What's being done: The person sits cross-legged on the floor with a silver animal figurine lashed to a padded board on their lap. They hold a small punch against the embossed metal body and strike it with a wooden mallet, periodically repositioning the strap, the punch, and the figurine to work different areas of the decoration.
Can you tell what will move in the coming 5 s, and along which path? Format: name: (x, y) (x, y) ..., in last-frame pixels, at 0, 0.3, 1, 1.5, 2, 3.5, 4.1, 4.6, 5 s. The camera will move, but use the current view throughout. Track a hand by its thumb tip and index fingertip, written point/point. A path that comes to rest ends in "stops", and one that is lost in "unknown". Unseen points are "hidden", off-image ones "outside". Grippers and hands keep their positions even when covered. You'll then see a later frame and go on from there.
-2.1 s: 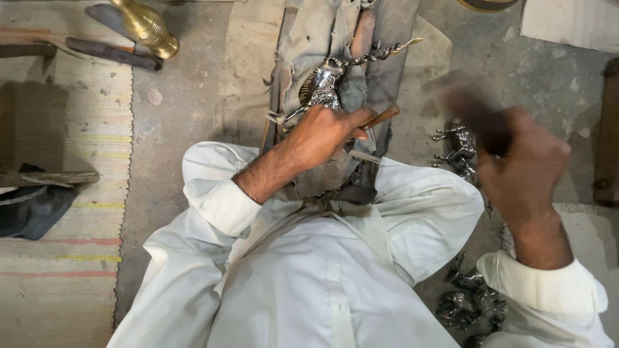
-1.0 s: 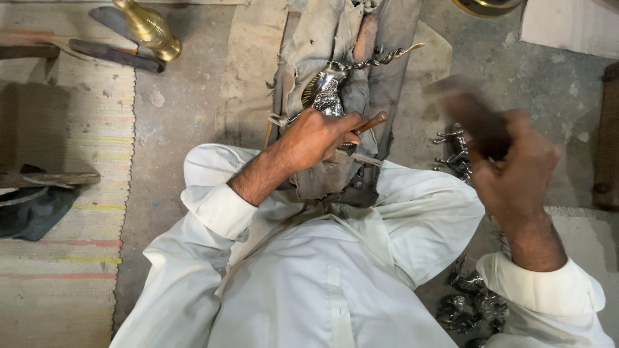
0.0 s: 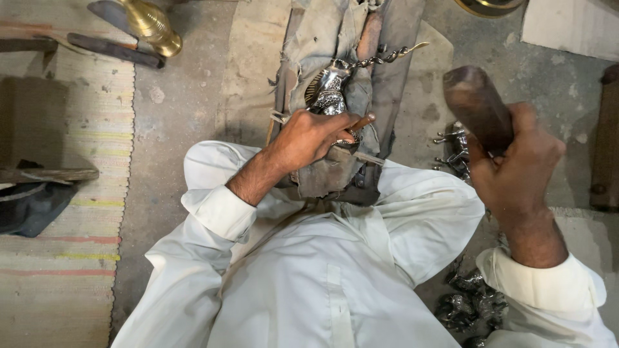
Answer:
dark wooden mallet stick: (491, 122) (544, 178) outside (427, 93) (365, 58) (327, 45) (331, 56) outside (371, 42)
small brown punch: (357, 126) (354, 132) (410, 97) (333, 98) (306, 88) (298, 78) (286, 57) (290, 65) (274, 49)
left hand: (337, 135)/(355, 119) (336, 146)/(346, 126) (388, 131)/(399, 104) (320, 118)/(328, 99) (295, 110)/(299, 91) (287, 105)/(288, 86) (280, 83)/(284, 60) (283, 90)/(284, 69) (279, 77)/(275, 56)
right hand: (473, 139)/(480, 118) (493, 151)/(501, 135) (498, 167)/(518, 142) (441, 114)/(445, 95) (423, 103)/(427, 85) (403, 101)/(410, 74) (383, 102)/(389, 78) (394, 65)/(410, 41) (414, 99)/(422, 70)

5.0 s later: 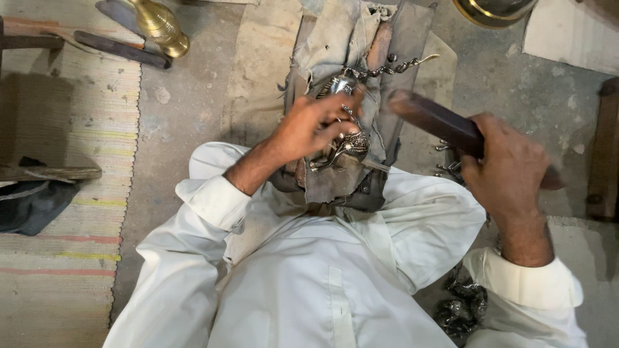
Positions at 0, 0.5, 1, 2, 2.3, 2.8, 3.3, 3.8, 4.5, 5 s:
dark wooden mallet stick: (472, 138) (384, 237) (384, 237) (384, 237) (384, 237) (384, 237) (368, 244) (454, 175) (455, 190) (467, 147)
small brown punch: (354, 103) (326, 105) (316, 116) (297, 130) (274, 162) (276, 118) (327, 97) (351, 108) (346, 119) (347, 121)
silver spiral-horned antelope figurine: (345, 115) (345, 115) (345, 117) (351, 128) (335, 134) stops
thin grey lashing strap: (368, 163) (368, 163) (334, 148) (344, 157) (318, 179) (339, 170) stops
left hand: (354, 126)/(354, 109) (325, 110)/(319, 105) (322, 124)/(321, 135) (301, 138)/(300, 133) (281, 166)/(278, 161) (277, 136)/(280, 123) (344, 127)/(341, 105) (357, 129)/(356, 114) (348, 130)/(349, 113) (347, 131)/(350, 118)
right hand: (464, 154)/(475, 132) (407, 203)/(411, 196) (335, 172)/(360, 156) (365, 158)/(372, 151) (350, 172)/(351, 167) (397, 174)/(397, 165) (360, 206)/(370, 189) (437, 175)/(440, 163) (466, 98)/(462, 81) (489, 98)/(489, 76)

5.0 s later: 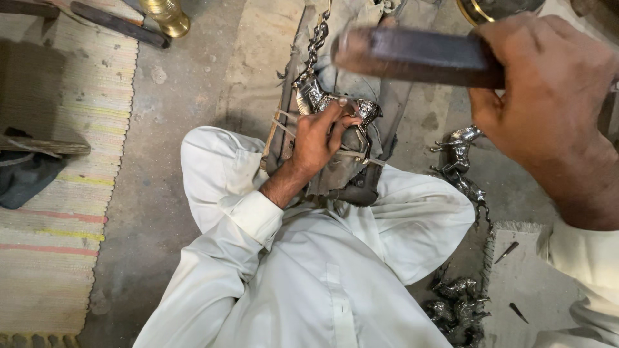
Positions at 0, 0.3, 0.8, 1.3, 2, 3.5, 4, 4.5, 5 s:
dark wooden mallet stick: (484, 64) (481, 90) (481, 108) (491, 113) (492, 122) (481, 103) (455, 79) (464, 91) (489, 88)
small brown punch: (345, 107) (347, 112) hidden hidden hidden (356, 104) (345, 91) (347, 97) (350, 98)
left hand: (344, 117)/(348, 104) (341, 124)/(350, 107) (338, 127)/(352, 106) (340, 121)/(350, 112) (338, 121)/(354, 104) (339, 116)/(350, 100) (329, 103)/(340, 86) (329, 108)/(342, 92) (333, 109)/(349, 90)
right hand: (486, 82)/(487, 57) (489, 89)/(488, 83) (490, 109)/(487, 98) (502, 120)/(497, 108) (503, 135)/(498, 114) (493, 125)/(493, 109) (483, 109)/(476, 85) (486, 115)/(479, 92) (504, 118)/(498, 97)

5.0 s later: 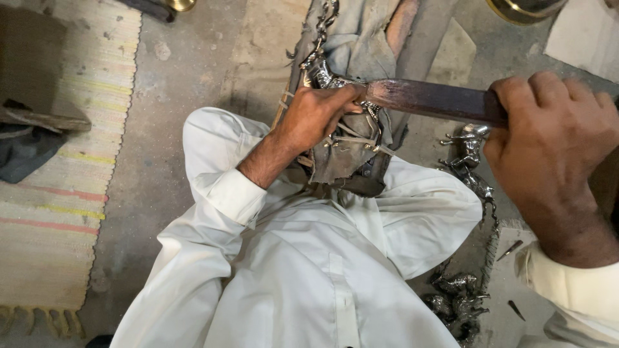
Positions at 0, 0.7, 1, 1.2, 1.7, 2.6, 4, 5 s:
dark wooden mallet stick: (501, 108) (515, 114) (503, 121) (499, 120) (492, 119) (474, 114) (465, 99) (464, 81)
small brown punch: (361, 98) (367, 103) (364, 103) (364, 103) (364, 100) (368, 94) (339, 87) (328, 99)
left hand: (343, 107)/(361, 90) (342, 112)/(363, 97) (344, 114)/(359, 97) (343, 110)/(360, 96) (339, 109)/(359, 93) (343, 107)/(357, 90) (334, 106)/(333, 84) (333, 113)/(327, 98)
right hand: (513, 128)/(509, 108) (523, 128)/(516, 109) (516, 136)/(514, 118) (507, 139)/(506, 117) (493, 132)/(497, 112) (465, 124)/(476, 91) (465, 106)/(477, 86) (470, 93)/(469, 74)

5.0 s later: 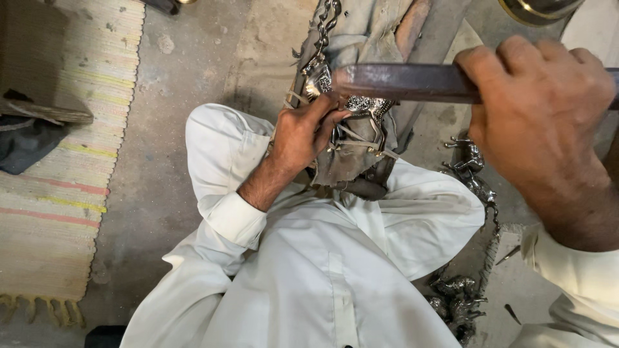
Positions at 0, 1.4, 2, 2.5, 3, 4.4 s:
dark wooden mallet stick: (479, 84) (477, 57) (437, 96) (409, 140) (400, 152) (389, 149)
small brown punch: (339, 100) (337, 94) (297, 92) (321, 110) (320, 106) (335, 109)
left hand: (344, 114)/(338, 99) (340, 116)/(339, 95) (306, 113)/(310, 102) (341, 140)/(326, 101) (342, 127)/(327, 99) (347, 119)/(324, 107)
right hand: (484, 95)/(484, 77) (479, 85)/(477, 62) (423, 125)/(438, 107) (382, 147)/(387, 148) (377, 158)/(384, 162) (370, 151)/(401, 151)

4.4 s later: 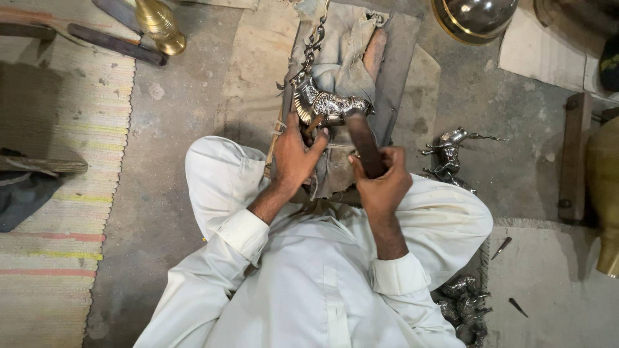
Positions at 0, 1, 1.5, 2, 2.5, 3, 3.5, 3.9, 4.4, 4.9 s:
dark wooden mallet stick: (368, 153) (407, 162) (422, 117) (446, 64) (455, 50) (465, 72) (480, 71) (479, 82) (477, 73) (487, 76)
small brown punch: (314, 124) (323, 79) (350, 78) (351, 91) (362, 89) stops
thin grey lashing strap: (339, 147) (341, 145) (339, 134) stops
left hand: (326, 131)/(304, 123) (338, 105)/(331, 89) (359, 103)/(348, 84) (354, 107)/(347, 91) (363, 104)/(355, 91) (359, 105)/(349, 93) (353, 108)/(355, 92) (352, 110)/(355, 94) (352, 110)/(353, 92) (345, 111)/(353, 91)
right hand: (351, 157)/(379, 154) (398, 166)/(394, 158) (412, 142)/(409, 123) (433, 73)/(426, 52) (449, 62)/(454, 39) (469, 83)/(464, 61) (471, 74)/(475, 60) (473, 90)/(477, 71) (476, 85)/(483, 70) (483, 88)/(482, 67)

